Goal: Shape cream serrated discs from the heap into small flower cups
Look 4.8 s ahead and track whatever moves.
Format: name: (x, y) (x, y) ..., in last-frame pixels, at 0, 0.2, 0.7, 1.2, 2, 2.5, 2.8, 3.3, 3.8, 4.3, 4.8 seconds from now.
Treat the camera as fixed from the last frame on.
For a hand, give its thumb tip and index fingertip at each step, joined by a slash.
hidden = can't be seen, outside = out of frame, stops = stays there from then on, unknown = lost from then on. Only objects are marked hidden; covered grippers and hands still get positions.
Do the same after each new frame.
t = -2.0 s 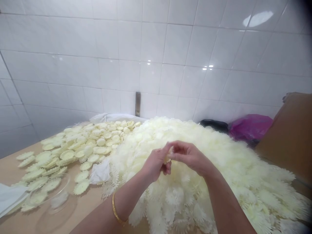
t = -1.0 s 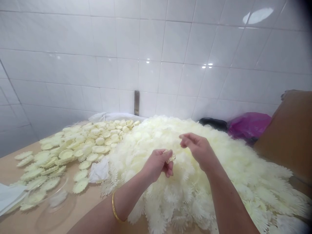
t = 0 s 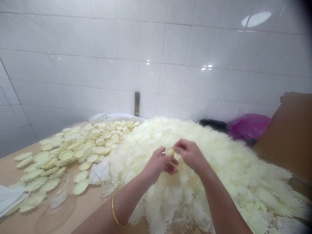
small stack of cream serrated discs: (170, 152) (170, 153) (170, 156) (168, 156) (169, 154) (170, 157) (169, 157) (166, 154) (168, 159) (171, 164) (173, 160)
left hand: (177, 156)/(173, 152) (175, 157)/(174, 153) (172, 147)/(169, 156) (166, 142)/(176, 156) (171, 149)/(168, 157) (174, 149)/(174, 157) (174, 152)/(172, 156) (169, 153)/(171, 151) (170, 147)/(168, 160) (169, 145)/(176, 162) (179, 156)/(176, 161)
right hand: (175, 147)/(176, 151) (174, 149)/(175, 152) (174, 145)/(175, 150) (172, 153)/(173, 156) (173, 149)/(172, 153) (173, 150)/(172, 154) (178, 144)/(180, 146) (181, 140)/(182, 136) (175, 144)/(174, 146) (170, 149)/(170, 153) (186, 136)/(186, 135)

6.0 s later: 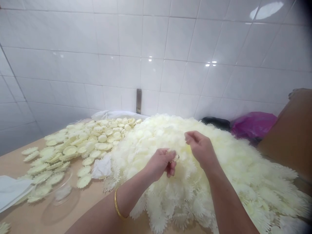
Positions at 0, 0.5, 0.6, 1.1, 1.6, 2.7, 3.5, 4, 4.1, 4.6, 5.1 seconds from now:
small stack of cream serrated discs: (174, 157) (171, 157) (171, 156) (171, 154) (170, 151) (169, 151) (167, 152) (167, 156) (171, 155) (171, 155) (172, 153)
left hand: (179, 151)/(176, 157) (173, 142)/(170, 157) (170, 141)/(171, 158) (166, 138)/(175, 155) (179, 149)/(176, 156) (176, 155)/(173, 154) (172, 145)/(170, 154) (166, 138)/(171, 159) (172, 139)/(173, 156) (179, 144)/(173, 158) (177, 151)/(174, 153)
right hand: (186, 135)/(185, 138) (172, 143)/(172, 149) (171, 145)/(171, 151) (175, 141)/(175, 144) (175, 145)/(176, 150) (204, 136)/(198, 138) (180, 137)/(180, 144) (168, 145)/(173, 151) (170, 142)/(175, 148) (182, 134)/(182, 143) (191, 132)/(191, 139)

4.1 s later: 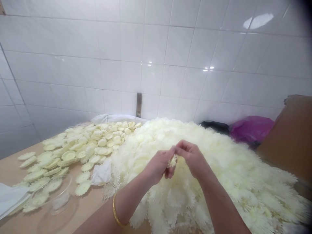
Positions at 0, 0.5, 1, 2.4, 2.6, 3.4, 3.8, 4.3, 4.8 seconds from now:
small stack of cream serrated discs: (173, 161) (173, 161) (173, 158) (175, 164) (178, 165) (173, 161) (173, 161) (173, 159) (169, 154)
left hand: (173, 144)/(174, 162) (180, 149)/(175, 163) (178, 156)/(176, 158) (183, 164)/(180, 172) (184, 165)/(183, 170) (173, 147)/(172, 165) (176, 145)/(174, 164) (176, 146)/(176, 162) (178, 151)/(171, 158)
right hand: (172, 147)/(177, 153) (183, 139)/(183, 148) (192, 137)/(192, 144) unknown

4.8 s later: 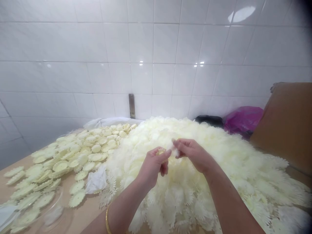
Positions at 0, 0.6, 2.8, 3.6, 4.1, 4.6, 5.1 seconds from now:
small stack of cream serrated discs: (163, 153) (167, 160) (170, 161) (164, 164) (165, 153) (167, 161) (171, 164)
left hand: (171, 150)/(165, 158) (172, 152)/(168, 161) (177, 156)/(175, 161) (166, 146)/(168, 162) (174, 155)/(171, 158) (170, 148)/(170, 161) (172, 150)/(178, 165)
right hand: (172, 140)/(176, 153) (176, 138)/(175, 145) (192, 135)/(192, 134) (164, 159)/(165, 158) (166, 147)/(170, 154) (169, 142)/(165, 148) (167, 147)/(173, 155)

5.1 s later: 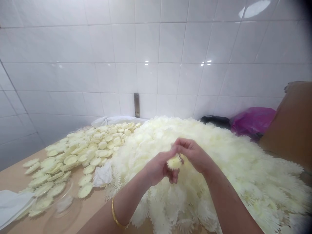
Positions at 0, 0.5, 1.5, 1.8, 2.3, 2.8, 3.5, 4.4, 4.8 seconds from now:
small stack of cream serrated discs: (174, 162) (169, 159) (157, 164) (158, 161) (159, 165) (154, 163) (162, 167) (167, 164) (167, 164)
left hand: (175, 148)/(182, 164) (176, 160)/(177, 169) (159, 150)/(166, 160) (164, 157)/(162, 160) (164, 156)/(164, 166) (165, 158)/(160, 162) (168, 159)/(167, 169) (172, 165)/(171, 170) (172, 164)/(172, 170)
right hand: (171, 145)/(176, 153) (174, 137)/(180, 150) (161, 151)/(163, 158) (168, 147)/(168, 153) (161, 161)/(166, 165) (178, 143)/(178, 145) (170, 153)/(170, 157) (175, 147)/(175, 153) (175, 145)/(176, 152)

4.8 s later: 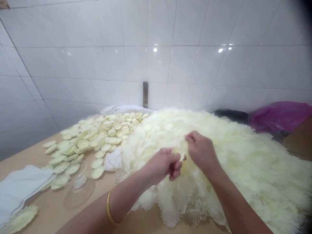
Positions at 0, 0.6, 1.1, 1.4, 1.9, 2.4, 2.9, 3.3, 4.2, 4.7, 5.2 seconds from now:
small stack of cream serrated discs: (178, 155) (178, 160) (174, 162) (174, 157) (172, 160) (173, 158) (175, 159) (176, 160) (175, 157) (179, 162) (176, 166)
left hand: (184, 156)/(183, 161) (186, 159)/(181, 162) (181, 148)/(173, 163) (176, 144)/(173, 159) (179, 147)/(172, 160) (176, 145)/(182, 157) (178, 148)/(182, 157) (182, 153)/(179, 163) (177, 143)/(173, 158) (186, 156)/(184, 165) (179, 148)/(178, 166)
right hand: (187, 137)/(187, 144) (194, 133)/(196, 140) (177, 157)/(177, 157) (179, 146)/(183, 154) (199, 131)/(202, 140) (175, 151)/(176, 161) (199, 130)/(207, 145) (193, 137)/(195, 145) (176, 139)/(181, 150) (202, 129)/(209, 136) (179, 156)/(178, 154)

